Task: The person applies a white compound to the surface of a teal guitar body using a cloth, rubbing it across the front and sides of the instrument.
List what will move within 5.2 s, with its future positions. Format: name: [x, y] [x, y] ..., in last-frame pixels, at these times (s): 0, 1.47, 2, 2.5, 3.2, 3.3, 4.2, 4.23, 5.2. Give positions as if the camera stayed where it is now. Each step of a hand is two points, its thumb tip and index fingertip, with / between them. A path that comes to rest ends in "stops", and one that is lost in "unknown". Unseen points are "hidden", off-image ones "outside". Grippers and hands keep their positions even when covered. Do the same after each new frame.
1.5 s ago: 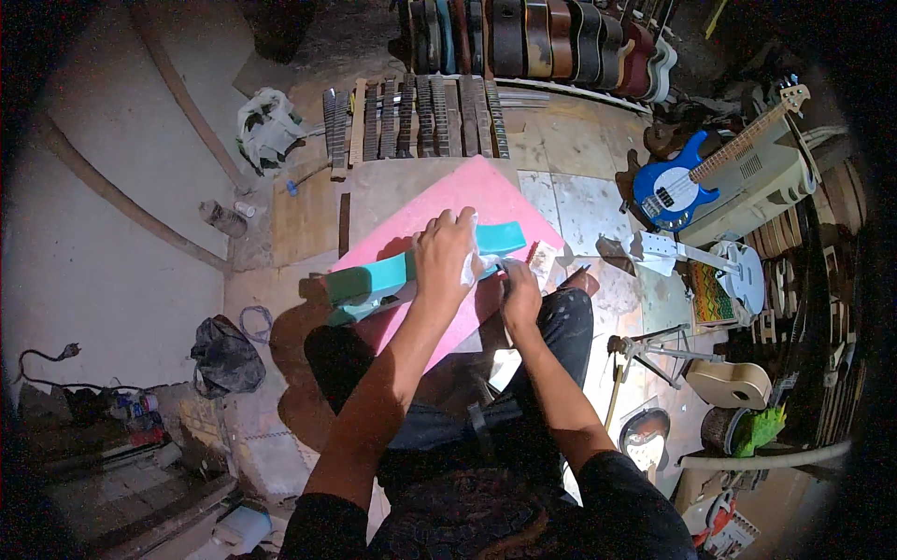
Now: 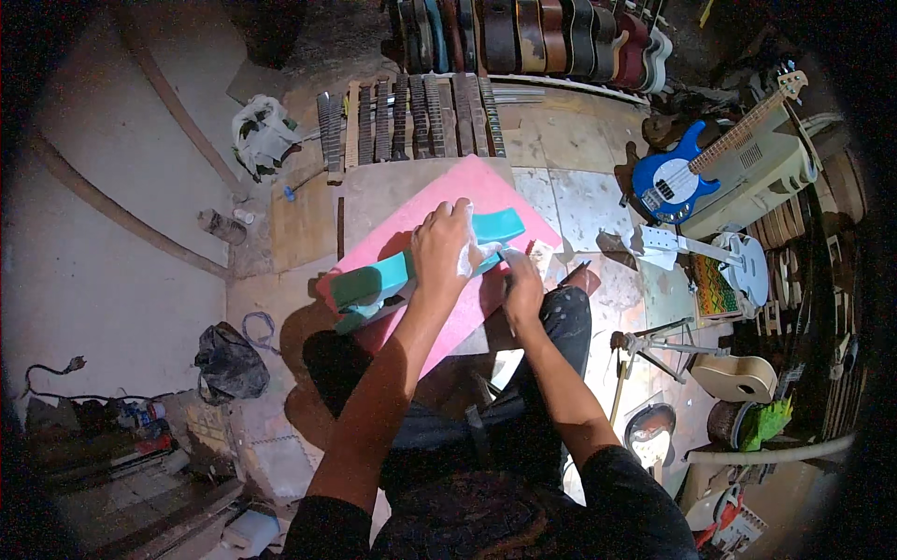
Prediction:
small folded white cloth: [505, 255] [497, 257] [501, 257] [504, 255] [500, 260] [523, 254] [506, 258] [506, 256] [504, 250]

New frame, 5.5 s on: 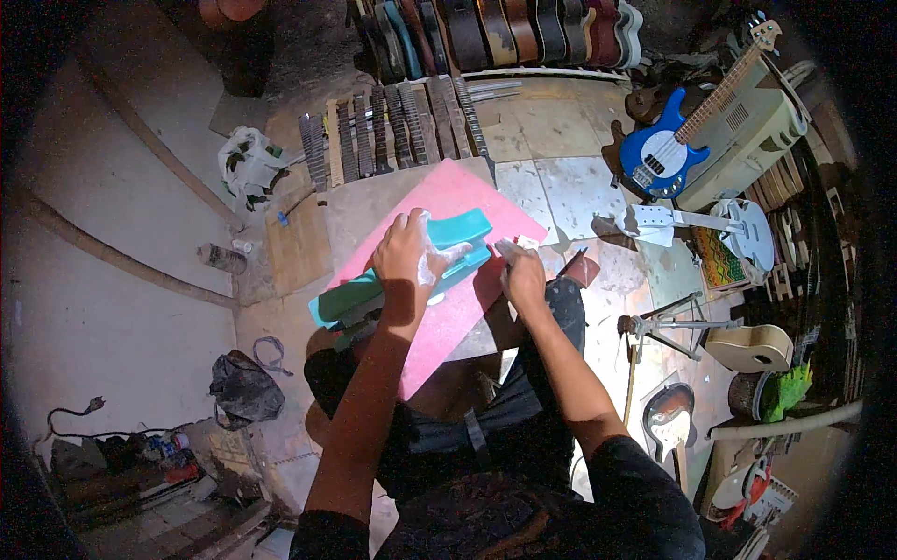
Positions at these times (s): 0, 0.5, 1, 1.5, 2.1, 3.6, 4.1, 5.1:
small folded white cloth: [503, 249] [498, 265] [479, 261] [481, 261] [487, 256] [464, 289] [489, 273] [489, 267]
left hand: [462, 247]/[423, 221] [466, 251]/[429, 221] [466, 251]/[427, 221] [465, 250]/[426, 222] [467, 252]/[427, 222] [463, 246]/[421, 217] [457, 242]/[411, 211] [449, 233]/[407, 206]
right hand: [505, 267]/[499, 244] [503, 280]/[495, 261] [489, 285]/[478, 260] [489, 285]/[479, 260] [494, 279]/[484, 255] [475, 295]/[467, 258] [495, 281]/[496, 256] [493, 274]/[494, 249]

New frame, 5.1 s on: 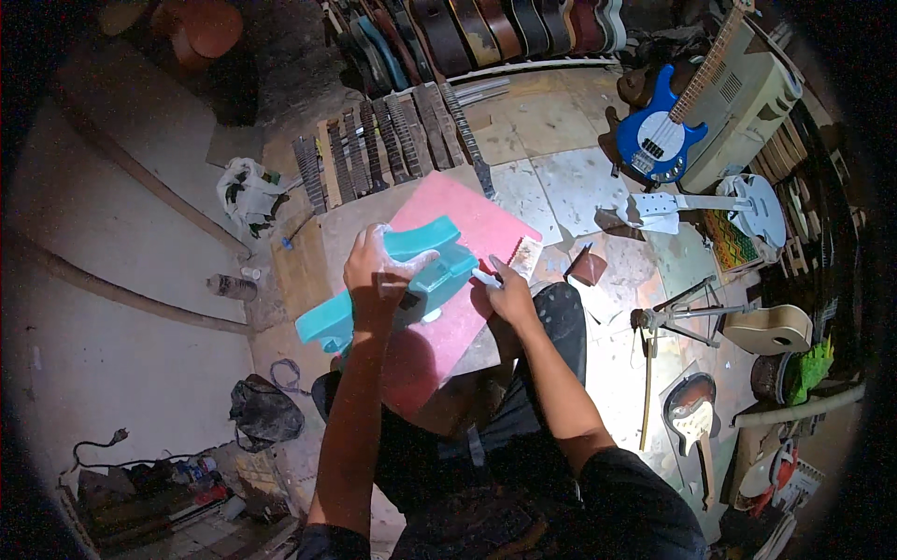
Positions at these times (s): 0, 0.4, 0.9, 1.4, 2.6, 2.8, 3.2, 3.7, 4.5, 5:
teal guitar body: [395, 286] [392, 281] [395, 277] [390, 281] [391, 296] [397, 303] [400, 292] [398, 293] [385, 305] [382, 309]
small folded white cloth: [485, 277] [495, 258] [477, 271] [459, 275] [453, 303] [439, 323] [420, 325] [426, 323] [449, 306] [438, 288]
left hand: [431, 253]/[386, 231] [407, 268]/[368, 237] [410, 275]/[371, 254] [417, 265]/[385, 253] [420, 295]/[395, 284] [423, 300]/[397, 292] [411, 281]/[384, 281] [413, 282]/[390, 283] [418, 290]/[406, 287] [422, 283]/[412, 282]
right hand: [490, 285]/[488, 258] [498, 273]/[492, 259] [474, 281]/[474, 263] [458, 283]/[458, 262] [459, 319]/[458, 303] [434, 345]/[434, 322] [409, 340]/[402, 315] [415, 333]/[418, 320] [438, 317]/[443, 295] [429, 295]/[440, 271]

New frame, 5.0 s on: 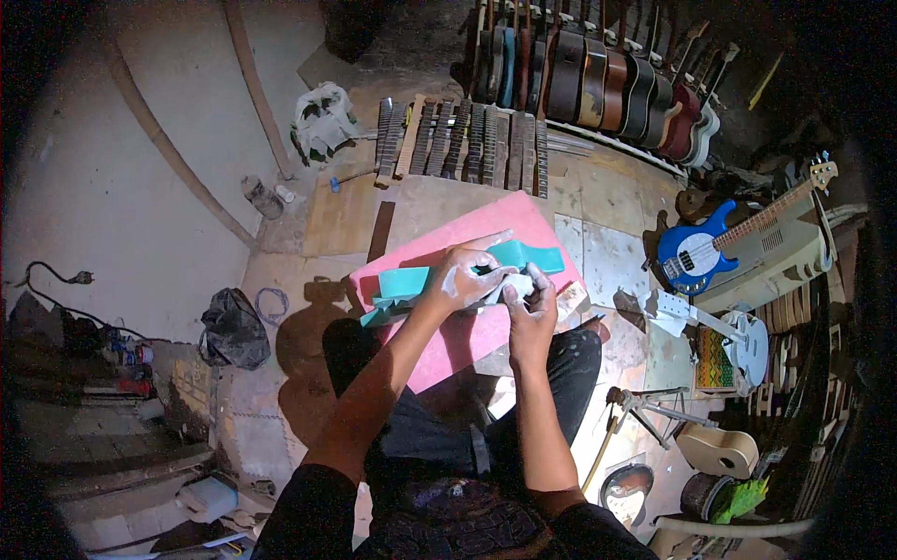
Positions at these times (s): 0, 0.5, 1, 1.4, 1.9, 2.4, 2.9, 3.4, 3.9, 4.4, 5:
teal guitar body: [455, 280] [461, 285] [470, 279] [472, 281] [473, 278] [470, 279] [467, 280] [473, 279] [462, 277] [473, 277] [472, 277]
left hand: [506, 274]/[493, 270] [510, 280]/[495, 272] [508, 270]/[478, 236] [511, 279]/[482, 258] [504, 274]/[478, 251] [510, 273]/[482, 255] [511, 274]/[484, 251] stops
right hand: [509, 287]/[522, 272] [531, 287]/[529, 278] [516, 290]/[526, 297] [505, 291]/[513, 297] [509, 288]/[514, 292] [505, 289]/[505, 294] [510, 286]/[514, 289] [505, 286]/[508, 292] [515, 285]/[520, 287] [512, 286]/[516, 293] [506, 289]/[507, 290]

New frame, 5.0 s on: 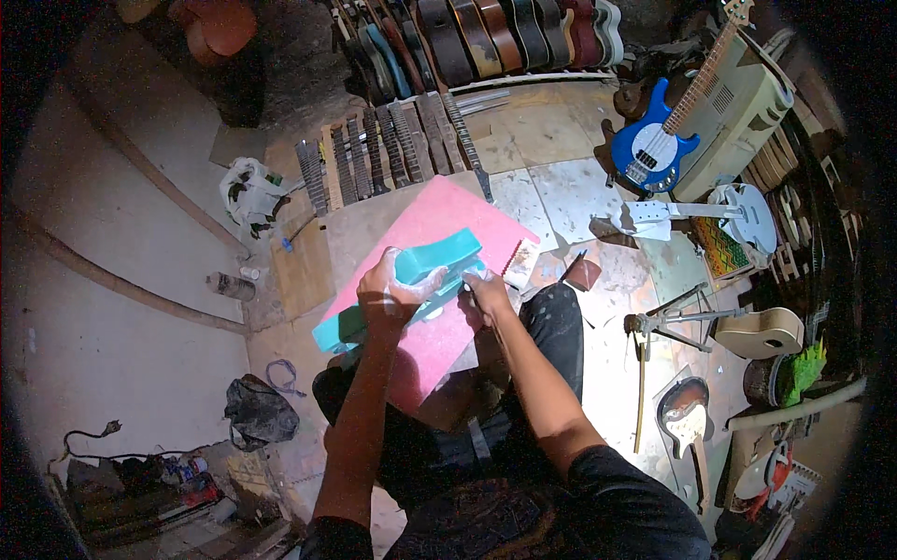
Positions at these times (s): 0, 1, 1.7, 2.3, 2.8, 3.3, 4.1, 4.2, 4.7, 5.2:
small folded white cloth: [478, 274] [477, 272] [486, 273] [487, 271] [486, 272] [485, 276] [494, 267] [487, 275] [518, 255] [480, 244]
left hand: [440, 273]/[404, 258] [438, 271]/[406, 261] [438, 265]/[406, 257] [443, 267]/[407, 255] [439, 267]/[404, 257] [441, 269]/[404, 258] [440, 267]/[405, 254] [444, 266]/[407, 252] [436, 265]/[403, 250] [427, 277]/[386, 248]
right hand: [462, 277]/[464, 277] [471, 273]/[481, 272] [470, 273]/[479, 274] [475, 272]/[485, 274] [473, 272]/[482, 274] [472, 272]/[483, 274] [478, 269]/[488, 272] [478, 269]/[489, 270] [495, 255]/[508, 256] [457, 272]/[460, 246]

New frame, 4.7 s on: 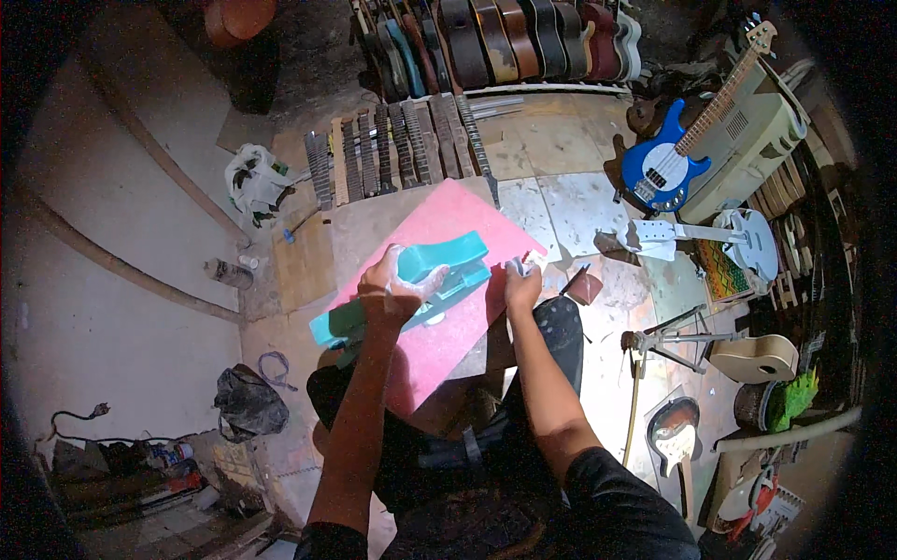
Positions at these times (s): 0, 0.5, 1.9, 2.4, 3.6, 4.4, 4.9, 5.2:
teal guitar body: [405, 293] [407, 286] [389, 305] [403, 294] stops
small folded white cloth: [521, 266] [485, 253] [447, 362] [492, 350] [468, 357] [461, 344] [468, 356] [470, 359]
left hand: [440, 272]/[408, 255] [430, 283]/[391, 252] [380, 313]/[361, 291] [401, 265]/[366, 245] [394, 266]/[361, 220] [393, 251]/[347, 221] stops
right hand: [498, 264]/[511, 266] [460, 280]/[465, 253] [429, 359]/[429, 360] [484, 343]/[482, 351] [458, 357]/[466, 349] stops

